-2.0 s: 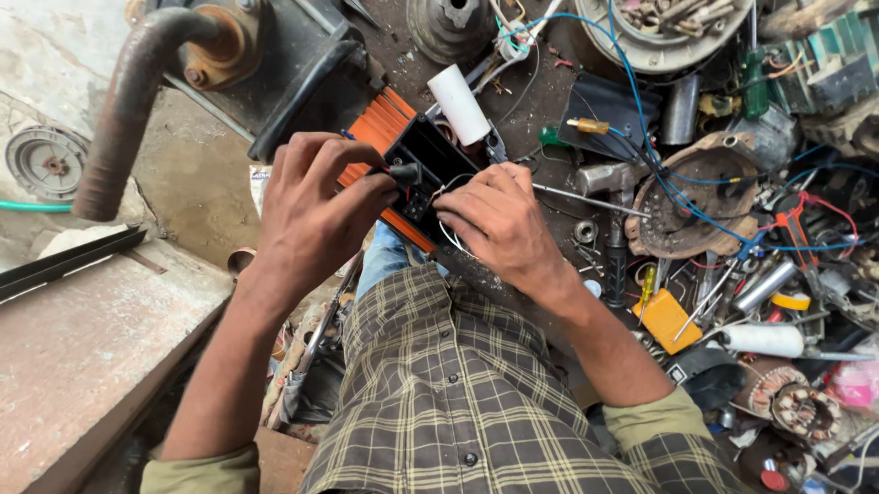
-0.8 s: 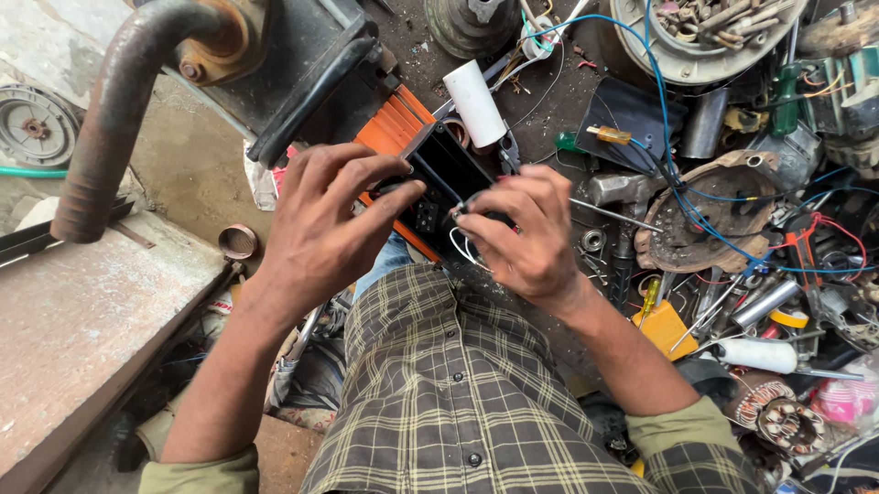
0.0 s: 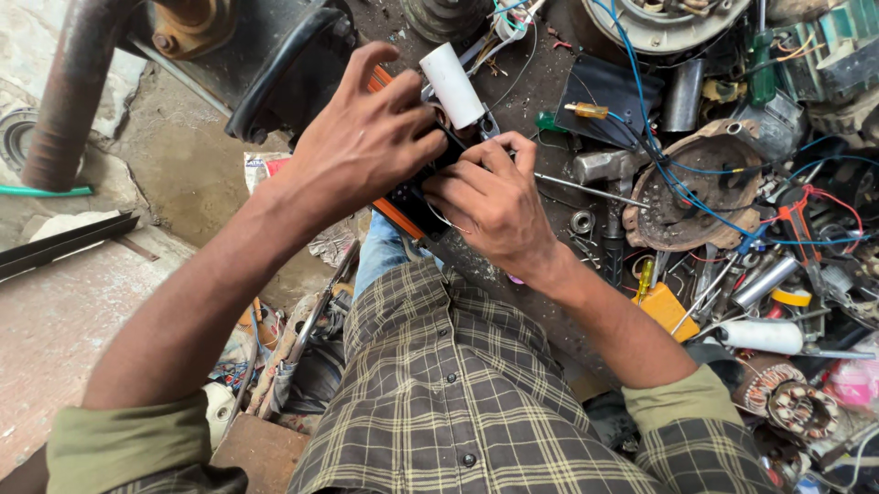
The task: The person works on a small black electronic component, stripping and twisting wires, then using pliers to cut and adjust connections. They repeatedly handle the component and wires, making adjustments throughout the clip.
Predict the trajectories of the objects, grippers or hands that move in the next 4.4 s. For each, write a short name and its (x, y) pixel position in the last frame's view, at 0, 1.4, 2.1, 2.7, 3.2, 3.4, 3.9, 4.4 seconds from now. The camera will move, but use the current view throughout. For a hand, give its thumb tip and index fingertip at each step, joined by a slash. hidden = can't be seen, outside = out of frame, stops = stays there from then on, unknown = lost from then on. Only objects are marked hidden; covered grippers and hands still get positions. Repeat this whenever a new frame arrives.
left hand: (423, 150)/(427, 137) (399, 186)/(404, 169) (412, 190)/(408, 180) (407, 188)/(411, 175) (382, 184)/(381, 183) (391, 199)/(398, 190) (391, 191)/(397, 179) (393, 165)/(398, 158)

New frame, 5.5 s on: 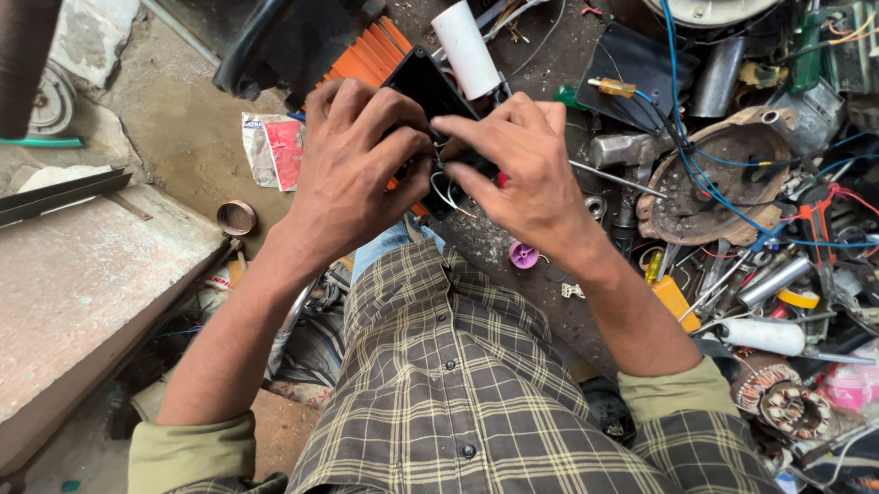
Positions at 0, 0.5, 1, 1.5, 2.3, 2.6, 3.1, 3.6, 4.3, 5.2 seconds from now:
small black insulating sleeve: hidden hidden hidden hidden hidden hidden hidden (383, 217) (441, 194) (490, 115)
thin white motor wires: (439, 172) (437, 169) (437, 171) (435, 166) (434, 169) (436, 171) (443, 164) (441, 163) (423, 174) (420, 137)
left hand: (426, 165)/(418, 150) (424, 166)/(418, 149) (426, 163)/(418, 148) (425, 162)/(418, 149) (427, 165)/(420, 154) (426, 165)/(420, 151) (442, 176)/(434, 164) (415, 188)/(425, 166) (424, 219)/(415, 208) (375, 158)/(377, 129)
right hand: (446, 174)/(439, 127) (448, 177)/(438, 133) (440, 177)/(440, 147) (444, 176)/(450, 164) (441, 180)/(445, 166) (442, 179)/(449, 165) (452, 171)/(453, 155) (498, 174)/(515, 142) (433, 150)/(442, 129) (509, 121)/(504, 93)

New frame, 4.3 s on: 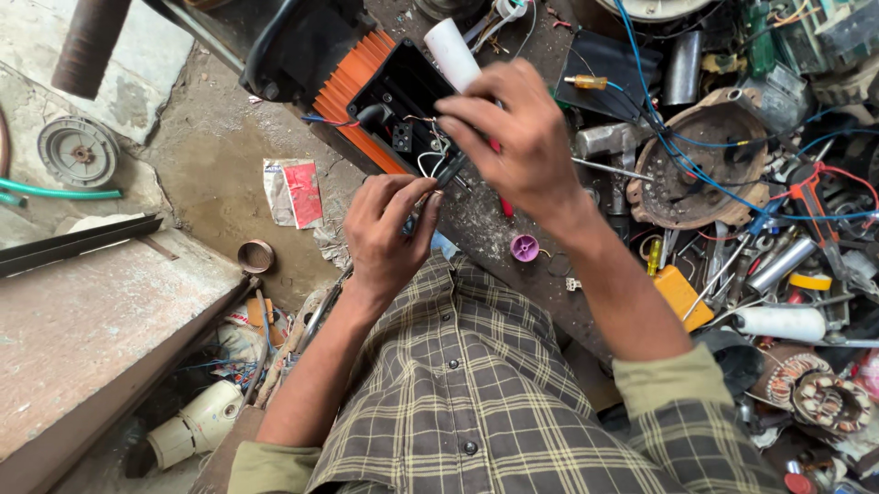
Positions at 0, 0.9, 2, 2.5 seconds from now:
small black insulating sleeve: (449, 170) (487, 108) hidden hidden
thin white motor wires: (433, 151) (429, 133) (418, 101) (390, 127)
left hand: (436, 196)/(428, 183) (391, 144)/(392, 117) (390, 123)/(402, 96) (378, 125)/(384, 110)
right hand: (440, 129)/(446, 110) (505, 113)/(498, 88) (413, 129)/(407, 108) (393, 127)/(396, 112)

